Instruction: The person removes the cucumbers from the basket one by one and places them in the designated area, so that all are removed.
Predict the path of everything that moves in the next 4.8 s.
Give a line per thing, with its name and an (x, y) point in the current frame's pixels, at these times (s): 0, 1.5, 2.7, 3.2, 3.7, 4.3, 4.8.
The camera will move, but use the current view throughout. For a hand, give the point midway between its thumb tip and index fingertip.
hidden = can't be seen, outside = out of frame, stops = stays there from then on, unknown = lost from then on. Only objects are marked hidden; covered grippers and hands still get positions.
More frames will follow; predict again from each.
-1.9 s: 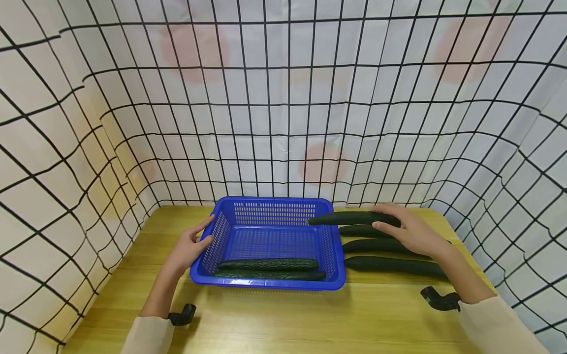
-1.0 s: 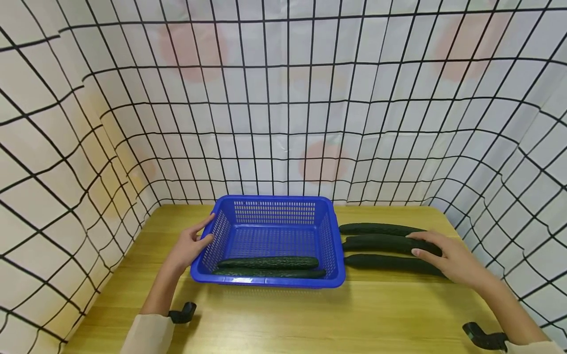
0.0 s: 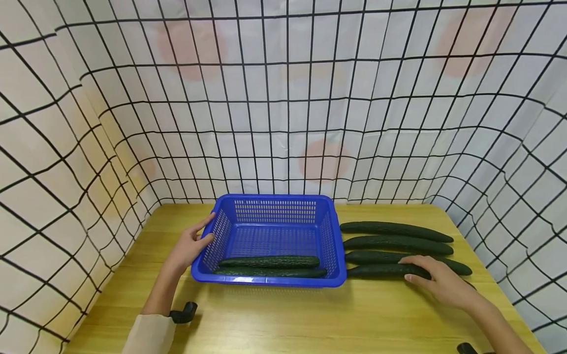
right hand: (403, 267) (398, 267) (358, 226) (326, 226) (296, 233) (278, 247) (282, 260)

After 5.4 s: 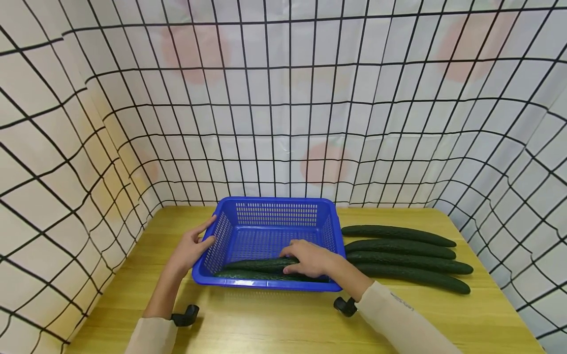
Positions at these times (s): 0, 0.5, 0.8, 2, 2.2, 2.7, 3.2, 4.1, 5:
bumpy dark green cucumber: (271, 265) (272, 248) (272, 244) (337, 237) (352, 240) (387, 248) (401, 259) (402, 280) (402, 285)
right hand: (284, 264) (283, 248) (285, 243) (352, 237) (368, 240) (403, 252) (419, 260) (410, 280) (409, 289)

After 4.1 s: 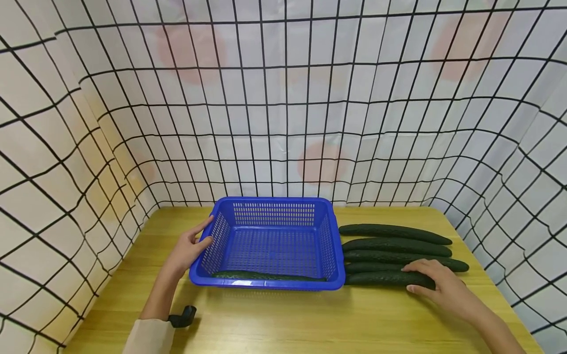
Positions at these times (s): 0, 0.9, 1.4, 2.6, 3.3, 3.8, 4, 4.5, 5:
right hand: (406, 278) (406, 287) (404, 282) (339, 240) (296, 248) (283, 255) (281, 260) (287, 276) (289, 276)

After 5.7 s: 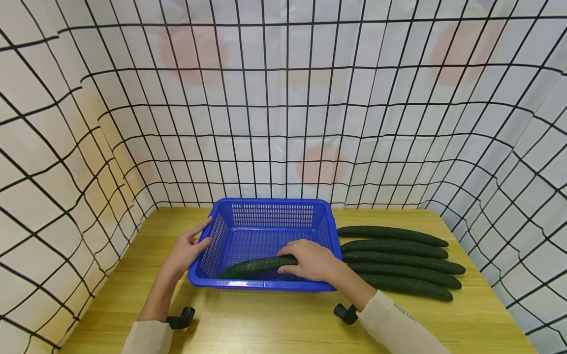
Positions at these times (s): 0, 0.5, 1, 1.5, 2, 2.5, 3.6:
thick curved green cucumber: (274, 263) (275, 250) (297, 241) (324, 239) (354, 238) (381, 247) (410, 284)
right hand: (281, 263) (286, 249) (310, 241) (338, 239) (366, 239) (393, 248) (419, 285)

